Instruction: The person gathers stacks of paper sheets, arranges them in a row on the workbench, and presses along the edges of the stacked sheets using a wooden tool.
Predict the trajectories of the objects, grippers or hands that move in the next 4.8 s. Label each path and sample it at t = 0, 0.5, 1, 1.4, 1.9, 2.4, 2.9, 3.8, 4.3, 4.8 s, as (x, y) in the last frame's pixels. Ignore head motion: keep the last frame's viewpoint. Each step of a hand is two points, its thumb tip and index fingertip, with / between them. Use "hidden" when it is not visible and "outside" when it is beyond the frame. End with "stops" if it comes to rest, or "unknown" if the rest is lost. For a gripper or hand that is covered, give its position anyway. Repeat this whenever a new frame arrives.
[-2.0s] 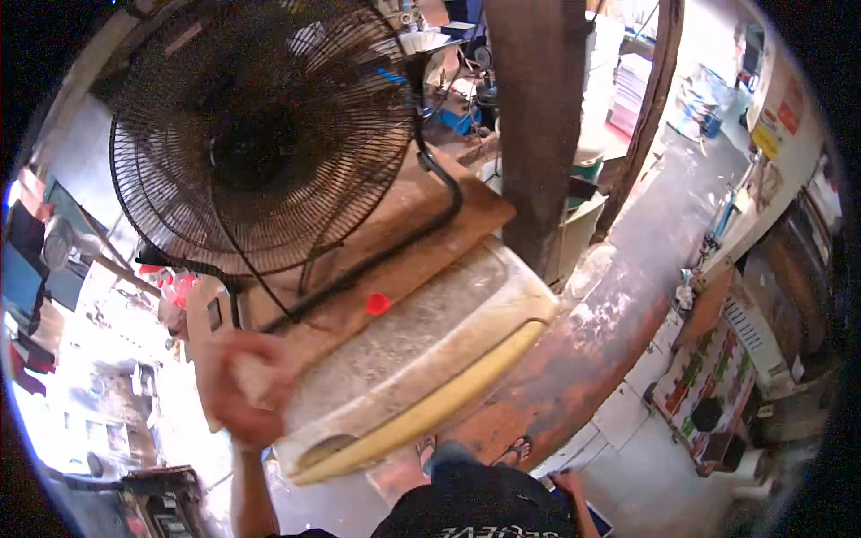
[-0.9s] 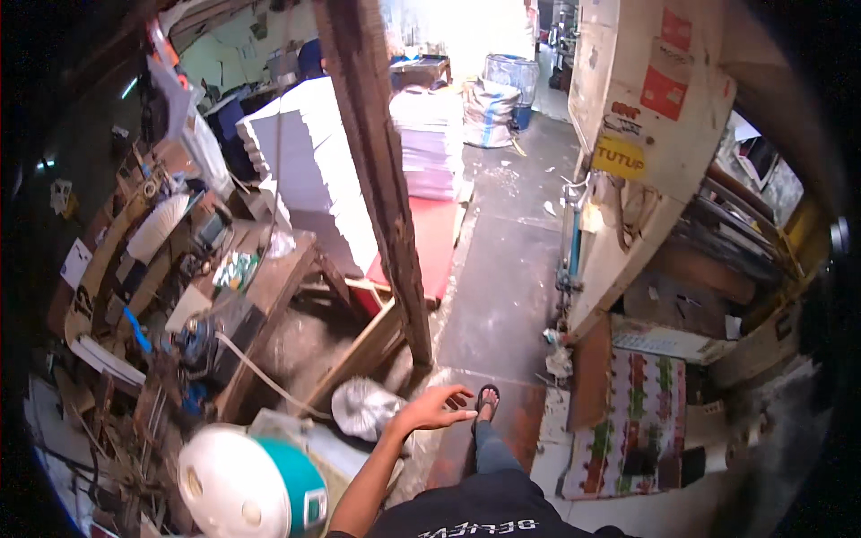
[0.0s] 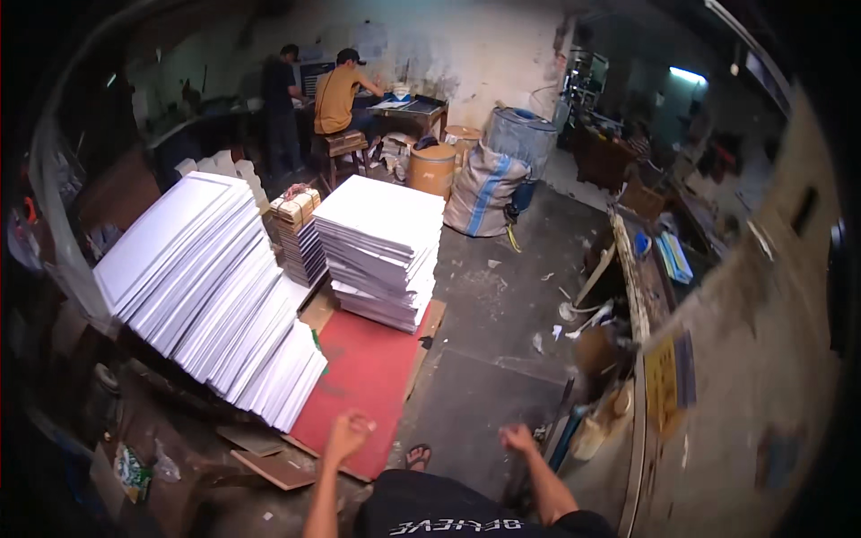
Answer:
left hand: (375, 426)/(369, 418) (443, 255)/(436, 250) (481, 215)/(484, 220) (453, 192)/(454, 202) (364, 162)/(361, 164) (304, 203)/(300, 202) (250, 186)/(249, 195) (198, 239)/(200, 244) (176, 271)/(182, 278) (174, 278)/(178, 281)
right hand: (500, 430)/(501, 436) (519, 394)/(519, 398) (507, 209)/(504, 209) (484, 228)/(486, 230) (409, 189)/(412, 191) (334, 182)/(334, 183) (286, 180)/(290, 182) (193, 238)/(195, 241) (112, 251)/(113, 254) (107, 269)/(107, 270)

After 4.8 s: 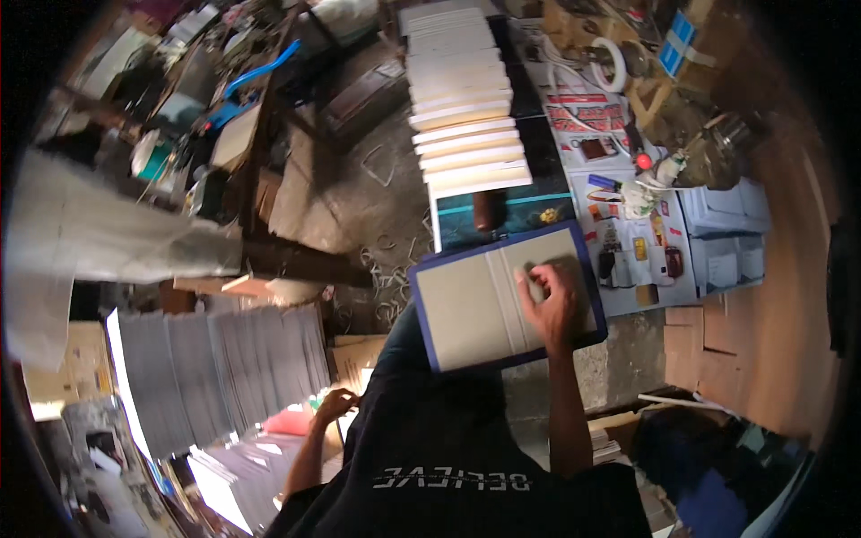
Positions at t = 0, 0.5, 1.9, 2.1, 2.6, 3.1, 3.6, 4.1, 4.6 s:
cardboard spool of white tape: hidden (574, 53) (574, 53) (574, 53) (572, 60) (563, 56) (533, 25) (522, 26) (545, 98)
row of upright white paper blocks: (464, 108) (464, 108) (467, 76) (465, 71) (472, 84) stops
left hand: (359, 400)/(357, 398) (394, 175)/(404, 156) (422, 141)/(434, 150) (422, 128)/(435, 133) (577, 42)/(574, 40) (564, 58)/(577, 34) (516, 39)/(545, 1) (507, 42)/(533, 3) (515, 124)/(576, 85)
right hand: (520, 278)/(534, 274) (547, 270)/(553, 286) (472, 130)/(482, 152) (474, 140)/(481, 150) (465, 139)/(502, 162) (464, 149)/(517, 184) (463, 123)/(522, 174) (458, 121)/(503, 169) unknown

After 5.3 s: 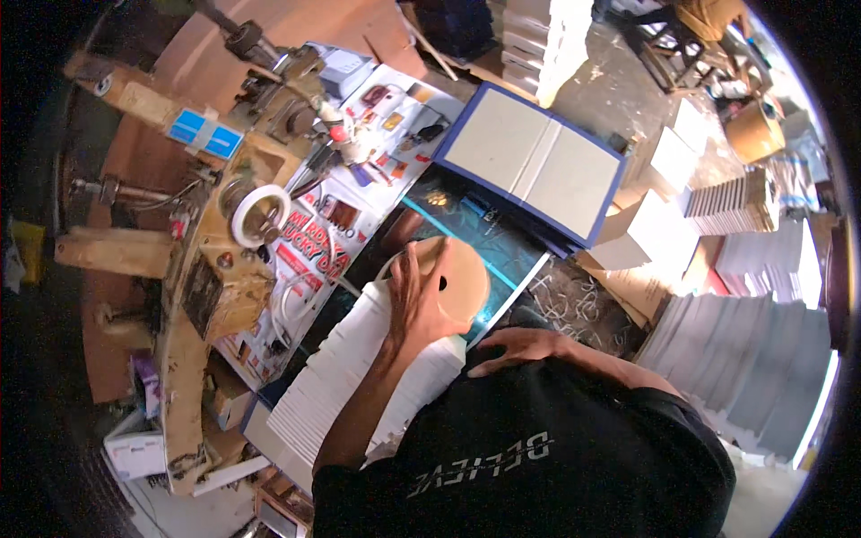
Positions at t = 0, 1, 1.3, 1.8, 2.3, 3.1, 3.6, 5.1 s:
cardboard spool of white tape: (444, 284) (451, 263) stops
stack of white paper blocks: hidden (639, 228) (639, 228) (639, 228) (636, 244) (682, 267) (621, 251) (387, 357)
left hand: (464, 319)/(447, 241) (596, 329)/(589, 301) (623, 297)/(614, 279) (631, 229)/(615, 228) (632, 247)/(614, 243) (678, 289)/(651, 269) (638, 326)/(583, 277) (362, 390)/(324, 378)
right hand: (481, 370)/(470, 348) (565, 177)/(583, 176) (612, 173)/(610, 168) (647, 250)/(644, 258) (647, 267)/(636, 266) (698, 299)/(689, 300) (673, 246)/(649, 234) (433, 325)/(426, 298)

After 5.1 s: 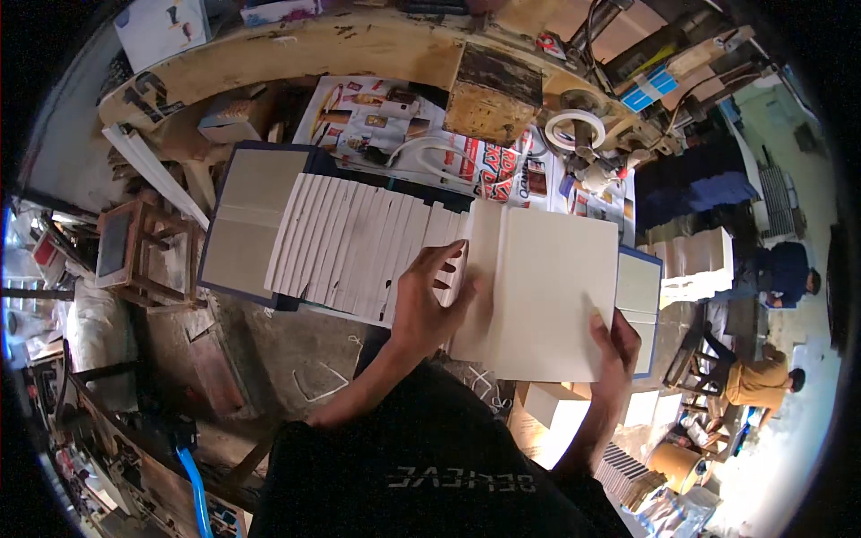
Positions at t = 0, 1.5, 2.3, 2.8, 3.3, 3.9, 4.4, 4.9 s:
stack of white paper blocks: (541, 293) (517, 284) (460, 280) (485, 287) (491, 287) (476, 288) (500, 294) (477, 289)
left hand: (474, 282)/(466, 236) (462, 289)/(436, 237) (387, 256)/(398, 244) (432, 268)/(433, 259) (433, 269)/(438, 257) (414, 279)/(420, 256) (441, 274)/(444, 261) (414, 251)/(430, 255)
right hand: (592, 317)/(594, 301) (556, 310)/(564, 298) (613, 335)/(624, 329) (658, 356)/(647, 343) (552, 330)/(562, 321) (646, 349)/(659, 352) (596, 331)/(602, 319) (651, 351)/(651, 344)

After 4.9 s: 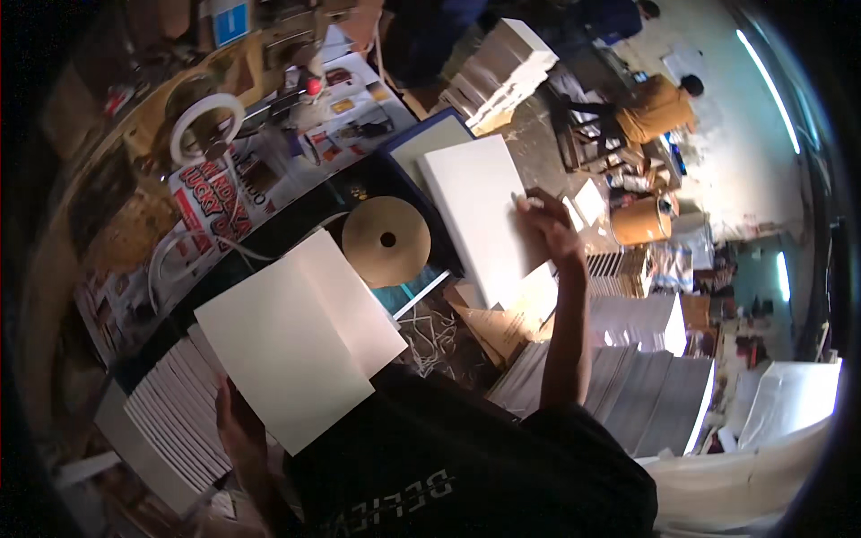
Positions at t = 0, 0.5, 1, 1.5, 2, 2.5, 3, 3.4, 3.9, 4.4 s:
stack of white paper blocks: (289, 347) (298, 340) (314, 341) (296, 347) (314, 345) (300, 327) (298, 335) (318, 317) (354, 317) (368, 306)
left hand: (218, 383)/(236, 359) (239, 379)/(238, 364) (261, 361)/(258, 349) (261, 385)/(242, 363) (312, 375)/(306, 349) (448, 402)/(435, 312) (310, 360)/(276, 331) (330, 354)/(291, 329) (330, 357)/(307, 317) (359, 350)/(338, 327)
right hand: (514, 213)/(510, 202) (368, 339)/(372, 316) (374, 346)/(385, 324) (511, 238)/(518, 212) (491, 232)/(507, 209) (544, 233)/(540, 219) (508, 204)/(522, 190) (379, 313)/(358, 292) (410, 300)/(406, 280) (431, 294)/(428, 287)

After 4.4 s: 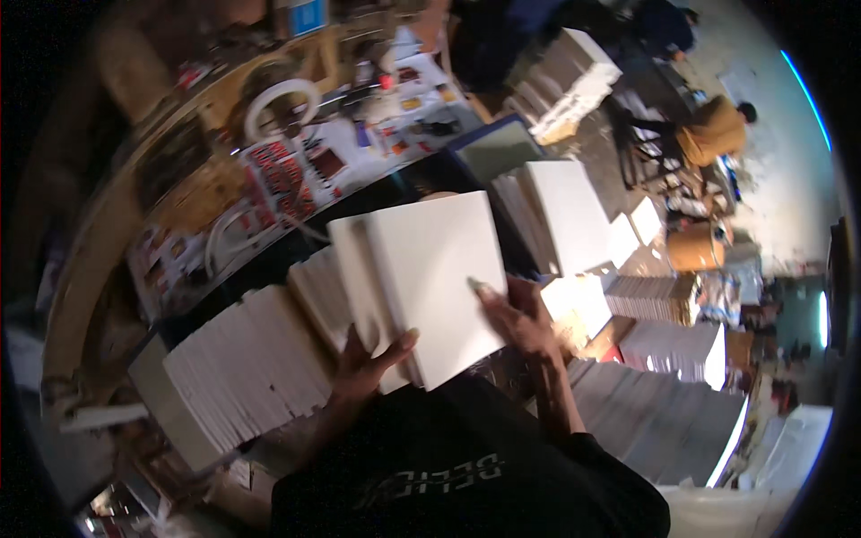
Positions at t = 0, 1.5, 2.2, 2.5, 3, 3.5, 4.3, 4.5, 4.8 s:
stack of white paper blocks: (424, 289) (420, 264) (360, 282) (351, 282) (329, 289) (326, 297) (348, 294) (355, 289) (353, 289)
pile of white paper blocks: (557, 215) (557, 215) (557, 215) (557, 215) (557, 215) (566, 214) (579, 233) (584, 236) (583, 224)
left hand: (408, 333)/(390, 311) (423, 305)/(408, 290) (454, 315)/(447, 305) (436, 328)/(429, 313) (410, 342)/(404, 332) (417, 340)/(413, 327) (402, 340)/(406, 327) stops
right hand: (484, 287)/(481, 282) (604, 219)/(611, 214) (566, 239)/(572, 209) (483, 269)/(492, 256) (418, 213)/(437, 188) (600, 250)/(594, 237) (628, 297)/(610, 281) (617, 325)/(586, 290) (616, 260)/(607, 249)

